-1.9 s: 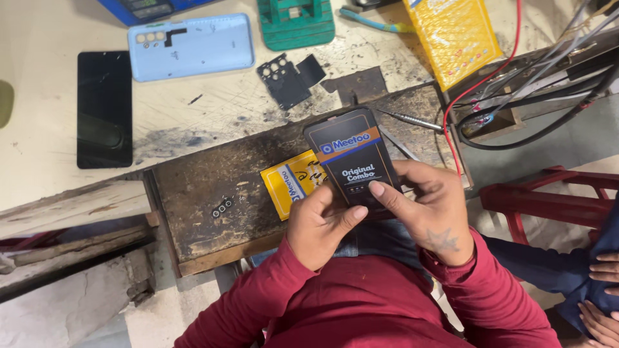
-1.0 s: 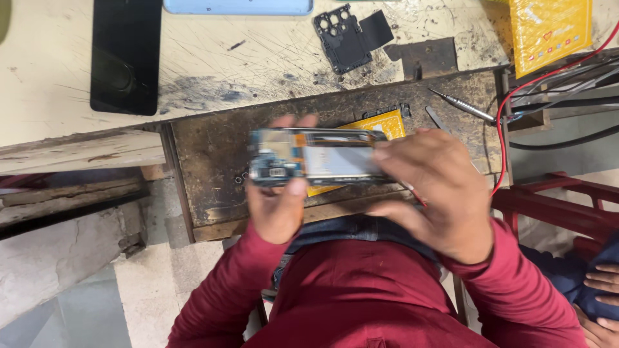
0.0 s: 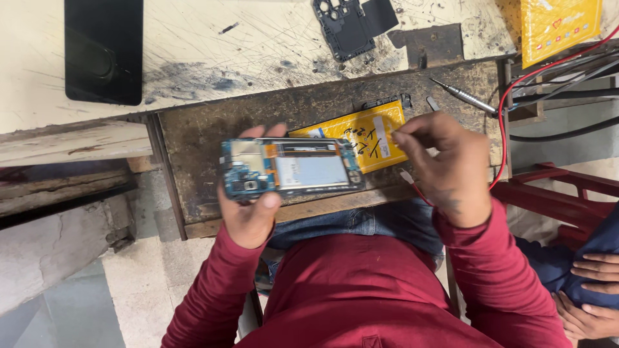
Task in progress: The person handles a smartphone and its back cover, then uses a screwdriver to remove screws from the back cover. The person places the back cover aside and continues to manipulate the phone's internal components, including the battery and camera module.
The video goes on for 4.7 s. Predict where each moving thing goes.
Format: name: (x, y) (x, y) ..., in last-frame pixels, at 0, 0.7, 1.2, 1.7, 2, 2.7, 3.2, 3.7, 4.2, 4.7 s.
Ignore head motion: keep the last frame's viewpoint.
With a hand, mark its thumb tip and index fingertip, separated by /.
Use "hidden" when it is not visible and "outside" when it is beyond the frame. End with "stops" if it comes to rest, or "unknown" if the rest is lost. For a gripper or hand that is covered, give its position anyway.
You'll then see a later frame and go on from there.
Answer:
opened smartphone: (292, 166) (336, 163) (334, 164) (335, 164) (335, 164) (334, 164) (333, 164) (328, 156) (344, 134) (339, 145)
small orange flex cable: hidden (338, 162) (328, 172) (328, 171) (325, 170) (323, 169) (322, 169) (327, 166) (333, 162) (337, 159)
left hand: (276, 196)/(257, 131) (330, 190)/(311, 126) (331, 196)/(310, 126) (335, 199)/(311, 126) (332, 199)/(311, 127) (329, 201)/(309, 126) (328, 201)/(309, 126) (331, 173)/(312, 128) (349, 136)/(323, 132) (338, 175)/(324, 117)
right hand: (397, 137)/(404, 130) (349, 163)/(354, 153) (351, 183)/(340, 167) (351, 180)/(341, 166) (345, 190)/(335, 170) (351, 194)/(332, 173) (352, 198)/(328, 175) (355, 172)/(334, 156) (362, 143)/(346, 128) (353, 169)/(346, 154)

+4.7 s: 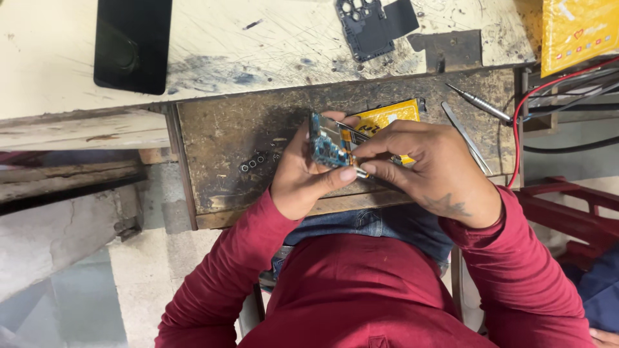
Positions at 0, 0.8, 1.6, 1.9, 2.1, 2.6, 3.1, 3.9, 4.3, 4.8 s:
opened smartphone: (352, 145) (350, 158) (350, 152) (348, 149) (351, 148) (362, 137) (365, 141) (367, 127) stops
light blue phone back cover: hidden hidden outside outside outside outside outside outside outside (359, 95)
small orange flex cable: (352, 158) hidden hidden (437, 117) (437, 117) (437, 117) (441, 117) (446, 118) (464, 123) (462, 152)
left hand: (351, 174)/(340, 116) (350, 195)/(339, 122) (337, 171)/(319, 111) (334, 164)/(314, 114) (340, 163)/(317, 117) (326, 154)/(312, 117) (329, 163)/(307, 112) (239, 36)/(231, 9) outside (277, 130)/(285, 122)
right hand: (366, 169)/(360, 154) (354, 181)/(354, 166) (428, 124)/(430, 118) (400, 171)/(408, 135) (394, 167)/(385, 143) (404, 149)/(397, 132) (441, 134)/(444, 117) (452, 126)/(461, 118) (468, 129)/(473, 121) (466, 156)/(464, 147)

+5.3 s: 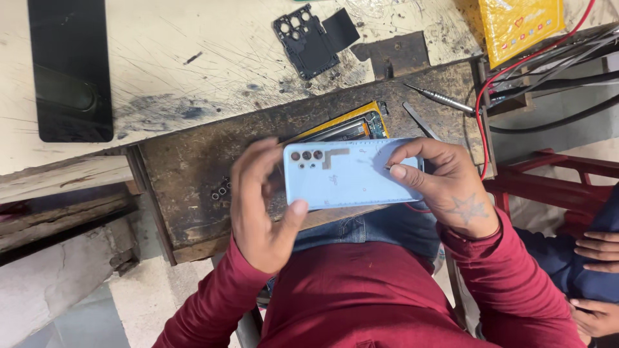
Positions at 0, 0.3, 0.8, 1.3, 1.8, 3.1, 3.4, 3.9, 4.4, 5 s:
light blue phone back cover: (353, 173) (350, 173) (349, 176) (348, 174) (354, 181) (354, 187) stops
small orange flex cable: (390, 167) (391, 157) (348, 179) (349, 181) (346, 170) (336, 174) (333, 172) (337, 172) stops
left hand: (307, 197)/(285, 159) (312, 181)/(304, 145) (312, 184)/(304, 149) (313, 183)/(304, 149) (319, 187)/(313, 151) (322, 190)/(316, 153) stops
right hand: (393, 174)/(392, 167) (394, 168)/(398, 154) (386, 175)/(382, 157) (368, 187)/(367, 176) (368, 173)/(362, 166) (358, 172)/(346, 154) (363, 176)/(345, 153) (369, 179)/(349, 153) (371, 181)/(345, 152) (371, 182)/(353, 156)

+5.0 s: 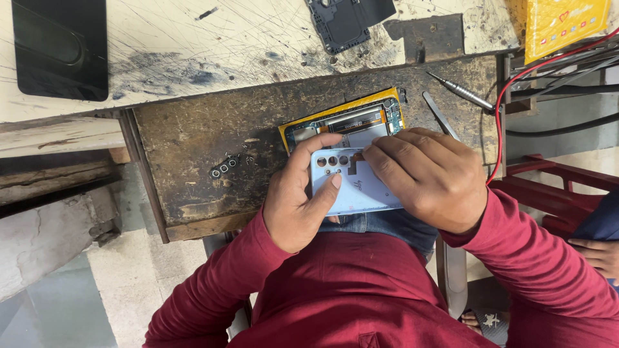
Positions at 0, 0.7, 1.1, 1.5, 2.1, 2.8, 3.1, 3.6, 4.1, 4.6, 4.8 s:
light blue phone back cover: (374, 179) (374, 179) (376, 181) (377, 183) (377, 183) (376, 182) (371, 185) (349, 183) (327, 183) stops
small orange flex cable: (359, 158) (358, 158) (361, 160) (362, 164) (363, 162) (362, 162) (357, 164) (333, 161) (310, 162) stops
thin dark side-button strip: (206, 14) (206, 14) (206, 14) (206, 14) (206, 14) (206, 14) (206, 14) (206, 14) (206, 14) (197, 3) (195, 1)
left hand: (337, 179)/(336, 138) (338, 178)/(336, 139) (339, 181)/(338, 140) (341, 183)/(339, 142) (341, 183)/(341, 142) (339, 183)/(337, 142) (333, 183)/(333, 143) (309, 182)/(307, 144) (287, 184)/(287, 146) stops
right hand: (388, 174)/(373, 145) (380, 168)/(368, 145) (375, 164)/(372, 150) (377, 166)/(367, 146) (390, 173)/(373, 147) (388, 170)/(373, 146) (385, 166)/(367, 145) (359, 104)/(356, 89) (198, 6)/outside outside outside

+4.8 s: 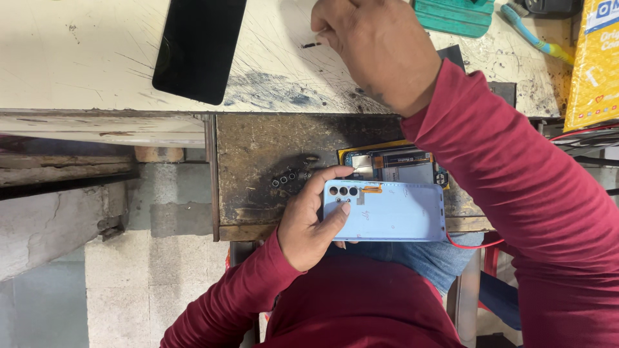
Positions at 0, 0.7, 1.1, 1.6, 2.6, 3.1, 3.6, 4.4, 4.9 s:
small orange flex cable: (371, 189) (370, 190) (367, 184) (380, 187) (378, 186) (377, 186) (377, 189) (379, 194) (381, 197)
thin dark side-button strip: (310, 44) (309, 43) hidden hidden hidden hidden hidden hidden (379, 187)
left hand: (347, 206)/(349, 171) (346, 208)/(348, 172) (344, 202)/(344, 167) (359, 205)/(358, 168) (358, 205)/(356, 169) (357, 206)/(355, 170) (358, 208)/(358, 172) (356, 212)/(357, 176) (357, 215)/(360, 177)
right hand: (324, 41)/(330, 32) (322, 40)/(329, 36) (381, 137)/(385, 128) (395, 187)/(400, 177) (386, 185)/(396, 174) (393, 188)/(389, 166) (403, 193)/(389, 173) (392, 195)/(389, 184) (390, 197)/(389, 187)

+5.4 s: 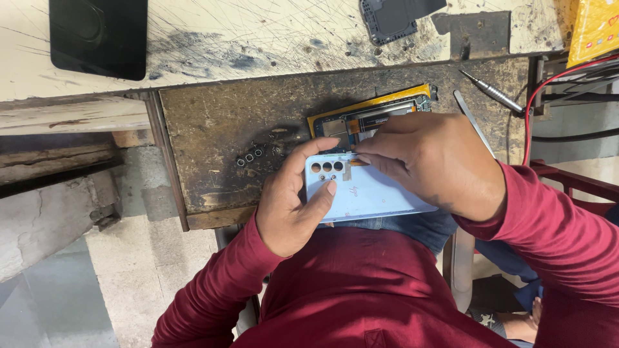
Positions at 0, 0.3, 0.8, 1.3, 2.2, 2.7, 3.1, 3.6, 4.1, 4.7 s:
light blue phone back cover: (370, 185) (371, 184) (372, 188) (374, 192) (378, 211) (379, 213) (380, 218) stops
small orange flex cable: (357, 163) (358, 162) (357, 165) (360, 169) (357, 189) (357, 191) (357, 196) stops
thin dark side-button strip: (352, 152) (352, 152) (356, 156) (361, 160) (360, 178) (361, 182) (361, 187) hidden hidden hidden
left hand: (332, 185)/(332, 141) (332, 185)/(334, 142) (330, 185)/(333, 143) (327, 180)/(335, 153) (347, 183)/(345, 177) (348, 187)/(345, 179) (350, 191)/(349, 183) (350, 194)/(348, 177) (345, 191)/(347, 174) (345, 193)/(342, 178)
right hand: (370, 163)/(363, 151) (372, 165)/(364, 151) (372, 163)/(364, 150) (384, 167)/(376, 156) (385, 183)/(374, 174) (384, 185)/(373, 175) (380, 193)/(368, 180) (363, 199)/(362, 187) stops

